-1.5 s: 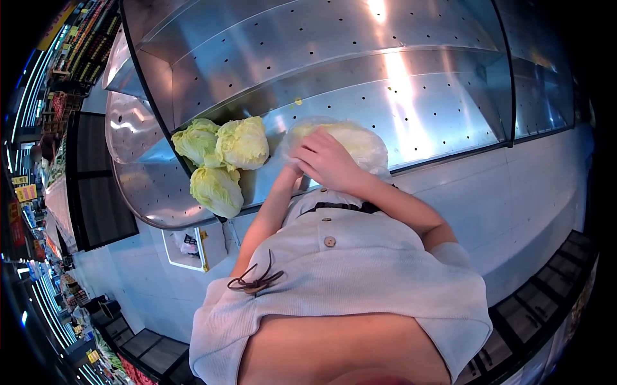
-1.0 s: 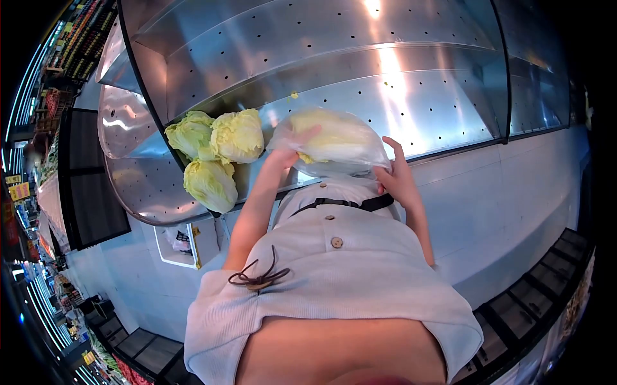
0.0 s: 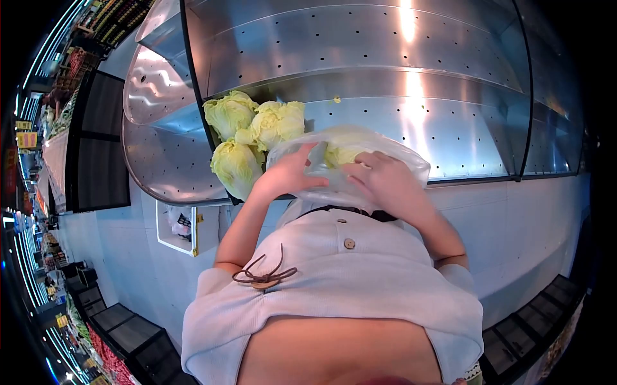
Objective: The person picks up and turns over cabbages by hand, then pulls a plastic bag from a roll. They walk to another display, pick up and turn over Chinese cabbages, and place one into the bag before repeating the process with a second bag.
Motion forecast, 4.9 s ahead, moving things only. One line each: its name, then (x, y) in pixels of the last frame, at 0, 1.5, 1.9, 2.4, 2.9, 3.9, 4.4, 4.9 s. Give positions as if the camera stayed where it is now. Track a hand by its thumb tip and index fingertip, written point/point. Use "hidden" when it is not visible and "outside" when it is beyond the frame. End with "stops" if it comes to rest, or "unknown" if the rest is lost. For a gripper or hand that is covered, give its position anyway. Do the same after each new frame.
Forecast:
clear plastic produce bag: (349, 166) (350, 199) stops
white and green Chinese cabbage: (279, 124) (285, 125) (261, 67) (251, 127) (267, 150) (251, 105) (278, 124) (286, 154)
left hand: (324, 182)/(317, 145) (259, 143)/(261, 121) (225, 84)/(212, 44) (198, 99)/(243, 41) (211, 96)/(259, 71) (233, 99)/(266, 76) (262, 118)/(291, 75) (266, 120)/(319, 94)
right hand: (363, 182)/(356, 171) (294, 144)/(275, 107) (283, 96)/(260, 44) (259, 85)/(243, 101) (288, 69)/(245, 117) (277, 175)/(263, 34) (290, 191)/(266, 65) (291, 211)/(266, 106)

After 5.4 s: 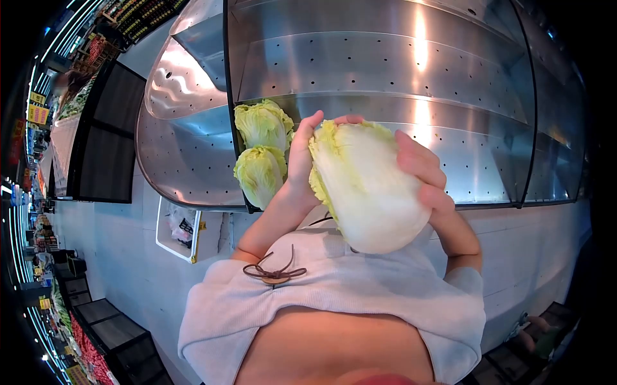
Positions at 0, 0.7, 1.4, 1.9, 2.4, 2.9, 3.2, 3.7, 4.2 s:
clear plastic produce bag: (339, 151) (339, 151) (339, 151) (339, 151) (339, 151) (339, 151) (339, 151) (339, 151) (391, 210)
white and green Chinese cabbage: (370, 185) (397, 195) (400, 207) (391, 207) (408, 197) (413, 193) (416, 186) (421, 174) (377, 163)
left hand: (318, 110)/(363, 117) (321, 121)/(375, 113) (334, 139)/(391, 130) (350, 124)/(397, 141) (357, 130)/(399, 146) (358, 131)/(396, 148) (360, 132)/(395, 149) (354, 139)/(395, 152) (343, 152)/(344, 122)
right hand: (382, 219)/(407, 174) (469, 195)/(434, 160) (478, 235)/(448, 184) (415, 219)/(427, 198) (387, 251)/(461, 171) (395, 261)/(469, 167) (425, 249)/(471, 152) (454, 240)/(465, 158) (412, 207)/(428, 181)

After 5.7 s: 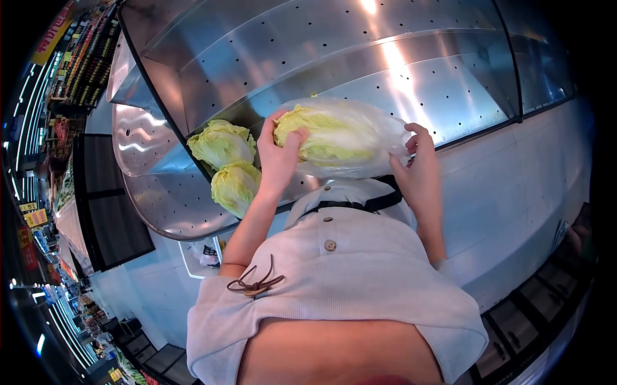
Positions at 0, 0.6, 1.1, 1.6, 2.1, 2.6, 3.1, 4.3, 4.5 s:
clear plastic produce bag: (357, 140) (351, 149) (350, 151) (338, 148) (322, 151) (353, 135) (350, 138) (355, 164) (344, 165)
white and green Chinese cabbage: (330, 135) (323, 148) (332, 148) (330, 156) (334, 151) (353, 143) (348, 143) (364, 166) (360, 170)
left hand: (299, 130)/(291, 114) (281, 135)/(288, 125) (306, 150)/(297, 130) (315, 161)/(304, 138) (319, 143)/(315, 128) (318, 132)/(328, 134) (313, 125)/(323, 128) (340, 149)/(326, 138) (328, 154)/(308, 132)
right hand: (397, 153)/(411, 127) (412, 133)/(416, 125) (399, 136)/(392, 125) (355, 108)/(352, 103) (326, 106)/(324, 100) (353, 187)/(351, 174) (371, 204)/(357, 198) (398, 202)/(377, 200) (393, 205)/(374, 203)

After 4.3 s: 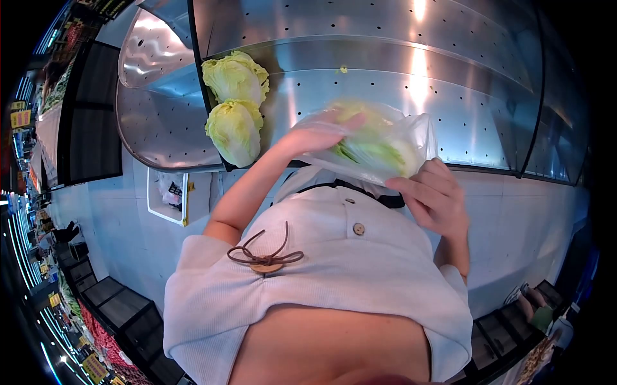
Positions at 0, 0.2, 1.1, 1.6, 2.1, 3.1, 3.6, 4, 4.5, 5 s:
clear plastic produce bag: (371, 142) (362, 138) (352, 127) (370, 130) (386, 130) (342, 113) (389, 114) (399, 122) (480, 221) (523, 263)
white and green Chinese cabbage: (376, 149) (375, 149) (358, 136) (367, 134) (377, 121) (331, 116) (374, 127) (389, 130) (468, 193) (514, 250)
left hand: (362, 123)/(347, 109) (353, 121)/(336, 96) (342, 103)/(325, 90) (336, 145)/(330, 124) (367, 148)/(373, 134) (421, 147)/(433, 132) (352, 123)/(343, 115) (385, 156)/(367, 139) (422, 203)/(438, 199) (519, 243)/(524, 232)
right hand: (407, 192)/(393, 180) (403, 192)/(392, 182) (412, 132)/(419, 122) (476, 129)/(477, 120) (420, 120)/(420, 110) (369, 120)/(359, 109) (393, 80)/(383, 101) (400, 64)/(401, 85) (549, 213)/(538, 235) (562, 240)/(558, 255)

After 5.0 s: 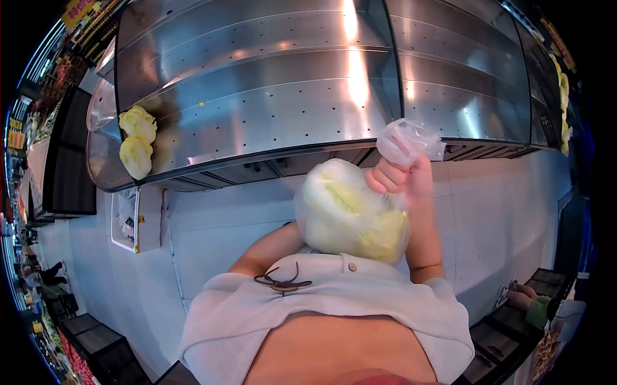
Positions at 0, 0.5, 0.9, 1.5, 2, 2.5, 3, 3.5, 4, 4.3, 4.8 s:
clear plastic produce bag: (355, 210) (497, 198) (534, 180) (558, 205) (566, 196) (573, 183) (579, 173) (577, 161) (577, 153) stops
white and green Chinese cabbage: (342, 200) (481, 194) (522, 186) (550, 208) (560, 197) (569, 185) (576, 173) (576, 163) (576, 154) stops
left hand: (353, 191)/(367, 179) (472, 201)/(478, 193) (513, 192)/(515, 194) (542, 209)/(541, 213) (554, 199)/(553, 203) (563, 185)/(562, 189) (570, 171)/(568, 175) (570, 159)/(569, 163) (569, 148)/(568, 149) stops
right hand: (400, 141)/(410, 169) (523, 187)/(523, 200) (553, 194)/(552, 202) (568, 220)/(567, 224) (574, 204)/(574, 208) (579, 193)/(579, 196) (583, 175)/(584, 179) (582, 168)/(583, 170) (580, 151)/(581, 155) (577, 143)/(579, 148) (580, 143)/(581, 147)

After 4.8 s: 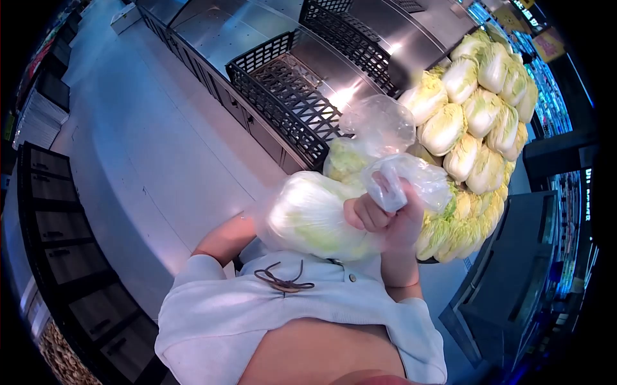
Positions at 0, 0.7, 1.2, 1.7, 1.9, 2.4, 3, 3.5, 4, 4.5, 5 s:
clear plastic produce bag: (323, 214) (324, 74) (323, 71) (325, 77) (325, 79) (327, 76) (335, 75) stops
white and green Chinese cabbage: (313, 214) (319, 63) (316, 67) (318, 71) (319, 71) (322, 67) (330, 73) (334, 76) stops
clear plastic bag of cabbages: (362, 144) (362, 144) (362, 144) (362, 144) (362, 144) (362, 144) (362, 144) (376, 154) (371, 162) (378, 177) (366, 175)
left hand: (304, 176)/(333, 181) (261, 84)/(298, 91) (323, 104)/(303, 75) (344, 117)/(321, 80) (340, 121)/(321, 85) (332, 115)/(323, 80) (334, 108)/(326, 76) (350, 131)/(363, 124) (338, 156)/(346, 156) (348, 175)/(350, 170) (348, 188)/(354, 166)
right hand: (397, 171)/(395, 210) outside/(369, 13) (328, 29)/(333, 45) (329, 68)/(327, 55) (333, 71)/(333, 59) (334, 69)/(340, 47) (404, 147)/(414, 136) (360, 180)/(364, 178) (356, 178)/(365, 177) (373, 195)/(384, 171) (369, 183)/(366, 180)

